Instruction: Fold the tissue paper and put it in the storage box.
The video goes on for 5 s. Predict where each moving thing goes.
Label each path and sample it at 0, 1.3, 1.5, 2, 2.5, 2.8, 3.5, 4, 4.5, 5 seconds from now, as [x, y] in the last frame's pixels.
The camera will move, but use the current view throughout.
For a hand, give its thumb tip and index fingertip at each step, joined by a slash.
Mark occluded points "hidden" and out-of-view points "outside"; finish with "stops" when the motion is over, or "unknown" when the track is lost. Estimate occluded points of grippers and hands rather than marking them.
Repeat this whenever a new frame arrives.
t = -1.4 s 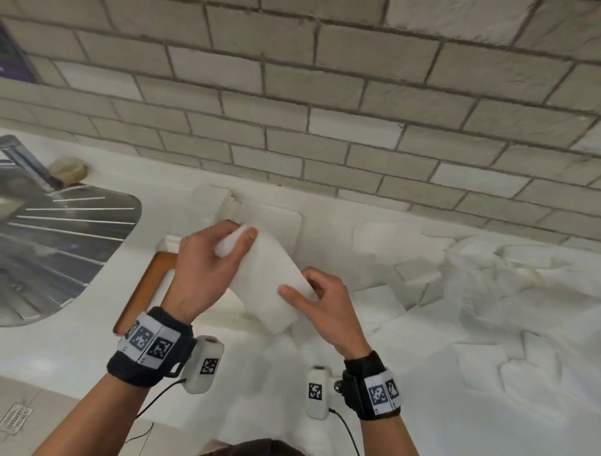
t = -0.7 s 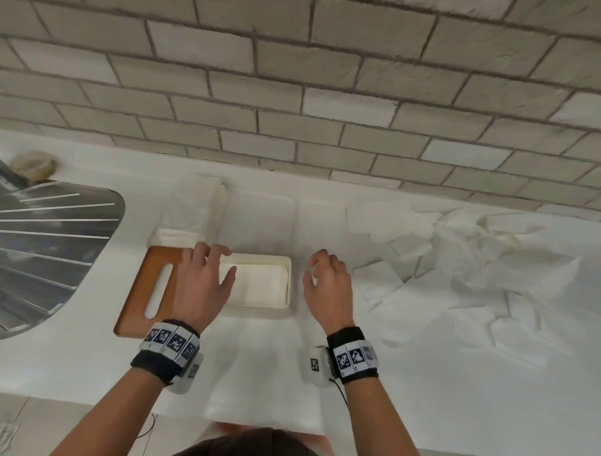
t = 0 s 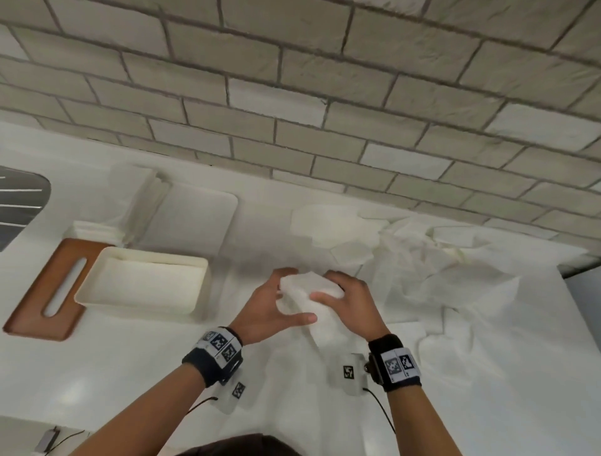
white tissue sheet: [315, 306] outside outside outside [13, 269] [13, 269] hidden hidden hidden hidden
white tissue sheet: [303, 297] [303, 297] [303, 297] [303, 297] [298, 294] [235, 276] [135, 272] [147, 286] stops
bunch of white tissues: [331, 226] [331, 226] [331, 226] [331, 226] [331, 226] [331, 226] [331, 226] [331, 226] [304, 257] [309, 296]
left hand: [316, 316]/[299, 273] [33, 201]/[40, 199] [77, 209]/[80, 193] [115, 280]/[107, 256] [169, 270]/[166, 252] [236, 291]/[232, 250] [109, 269]/[94, 255] [148, 286]/[144, 272] [264, 303]/[264, 295] [288, 307]/[283, 301]
right hand: [312, 293]/[315, 284] [171, 280]/[194, 268] [90, 267]/[143, 213] [168, 289]/[184, 273] [293, 302]/[300, 285] [237, 277]/[240, 266] [169, 278]/[186, 262] [280, 253]/[290, 244] [301, 290]/[304, 267] [331, 275]/[336, 266]

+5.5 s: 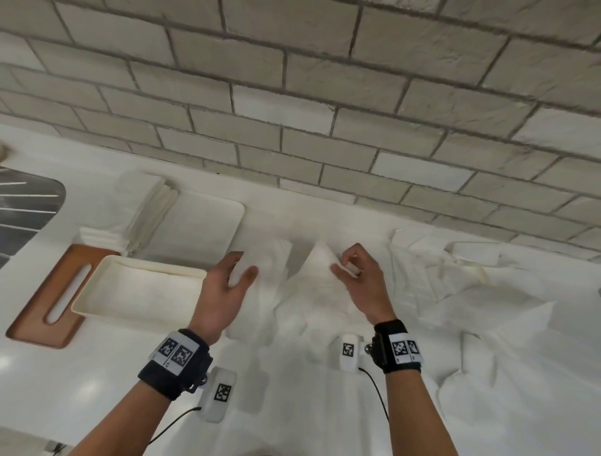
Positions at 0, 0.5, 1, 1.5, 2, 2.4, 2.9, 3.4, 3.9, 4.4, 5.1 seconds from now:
bunch of white tissues: [268, 282] [297, 284] [286, 336] [269, 367] [285, 326] [256, 375] [220, 439] [228, 416] [178, 366] [139, 294] [142, 300]
left hand: [254, 266]/[253, 258] [287, 263]/[295, 254] [275, 298]/[301, 298] [295, 332]/[297, 338] [270, 309]/[271, 319] [225, 383]/[218, 360] [192, 429]/[189, 407] [201, 416]/[198, 392] [141, 369]/[131, 338] [101, 290]/[103, 270] [115, 294]/[133, 284]
right hand: [332, 267]/[344, 267] [349, 293]/[352, 283] [292, 306]/[301, 299] [288, 347]/[283, 360] [293, 334]/[300, 323] [291, 396]/[317, 370] outside/[276, 437] [253, 445]/[270, 423] [224, 389]/[230, 373] [182, 308]/[176, 291] [174, 300]/[167, 287]

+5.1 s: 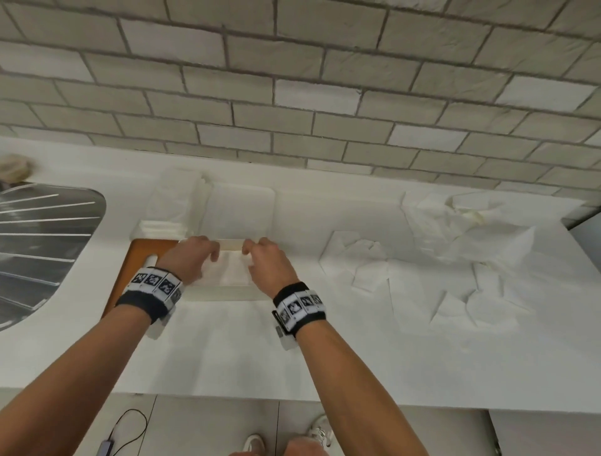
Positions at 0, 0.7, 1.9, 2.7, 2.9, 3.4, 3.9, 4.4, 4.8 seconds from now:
bunch of white tissues: [344, 256] [355, 260] [390, 229] [365, 244] [385, 278] [336, 231] [235, 244] [246, 260] [246, 260]
left hand: [200, 269]/[213, 258] [331, 245]/[352, 238] [379, 209]/[388, 217] [364, 231]/[366, 230] [369, 237]/[386, 237] [333, 229]/[333, 221] [209, 233]/[188, 226] [234, 256]/[228, 242] [353, 281]/[349, 269]
right hand: [258, 262]/[249, 254] [363, 276]/[369, 257] [420, 206]/[417, 202] [410, 286]/[411, 278] [389, 248]/[387, 235] [342, 220]/[349, 195] [268, 251]/[289, 228] [338, 252]/[344, 245] [379, 264]/[382, 258]

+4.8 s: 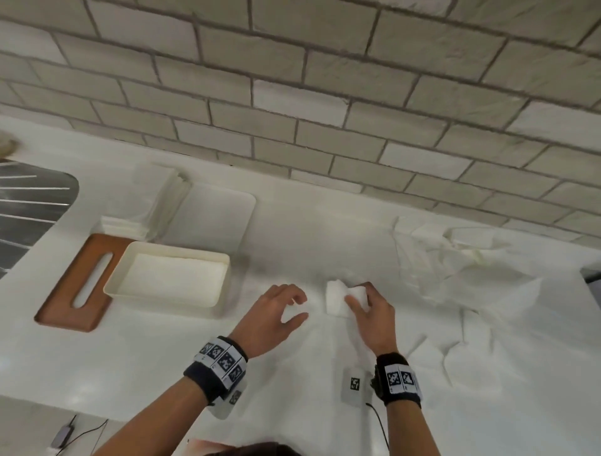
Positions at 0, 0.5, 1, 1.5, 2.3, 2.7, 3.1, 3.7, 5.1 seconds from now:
white tissue sheet: [343, 298] [354, 286] [337, 273] [329, 278] [320, 264] [307, 284] [288, 312] [289, 316] [188, 251]
left hand: [307, 316]/[306, 302] [342, 280]/[341, 275] [317, 252]/[330, 259] [318, 243]/[323, 251] [315, 250]/[316, 242] [292, 244]/[286, 239] [274, 285]/[259, 262] [286, 290]/[293, 289] [180, 232]/[182, 223]
right hand: [348, 297]/[351, 291] [369, 274]/[377, 273] [351, 275]/[353, 270] [346, 271]/[350, 269] [343, 269]/[343, 257] [332, 307]/[332, 313] [326, 361]/[329, 341] [340, 336]/[344, 339] [193, 259]/[232, 233]

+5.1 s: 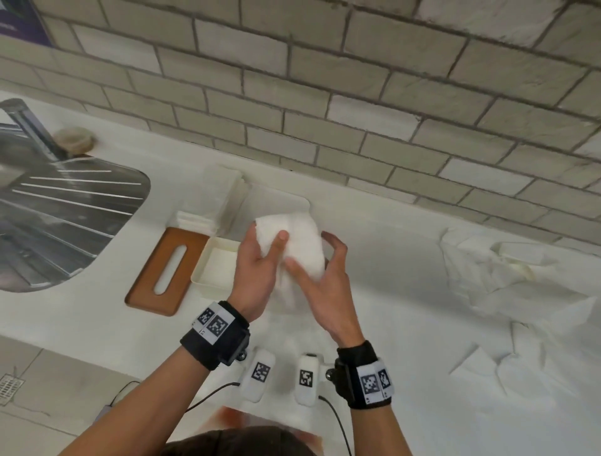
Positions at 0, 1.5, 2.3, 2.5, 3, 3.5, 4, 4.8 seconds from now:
white tissue sheet: [291, 249] [242, 277] hidden hidden hidden hidden hidden hidden
white tissue sheet: [477, 371] [477, 371] [489, 365] [491, 378] [502, 389] [587, 343] [583, 368] [496, 338]
white tissue sheet: [524, 379] [524, 379] [520, 373] [536, 380] [544, 387] outside [598, 375] hidden
white tissue sheet: hidden [523, 342] [523, 342] [523, 342] [523, 342] hidden hidden [550, 377]
left hand: [281, 231]/[278, 224] [325, 297]/[328, 296] [479, 366]/[479, 369] [477, 370]/[484, 368] [488, 385]/[492, 388] [581, 343]/[579, 336] [576, 330]/[574, 344] [496, 321]/[493, 316]
right hand: [294, 257]/[321, 235] [350, 322]/[354, 322] [514, 378]/[513, 363] [538, 371]/[543, 370] [551, 382]/[552, 382] outside outside [554, 383]/[564, 387]

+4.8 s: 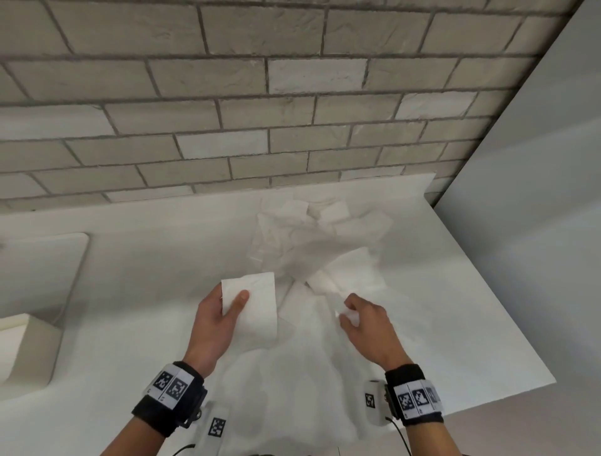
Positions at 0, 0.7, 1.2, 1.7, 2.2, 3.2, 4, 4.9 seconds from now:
white tissue sheet: [251, 306] [270, 272] [285, 306] [275, 303] [218, 303] outside outside hidden
white tissue sheet: [346, 308] [276, 321] [288, 302] [282, 300] [246, 293] hidden hidden hidden
left hand: [243, 289]/[245, 284] [260, 277]/[276, 272] [271, 274]/[286, 271] [255, 274]/[274, 275] [204, 273]/[233, 266] outside outside [240, 343]/[247, 337]
right hand: [342, 315]/[347, 315] [284, 305]/[292, 282] [295, 270]/[307, 268] [299, 301]/[305, 301] [250, 263]/[255, 260] outside outside [374, 324]/[392, 320]

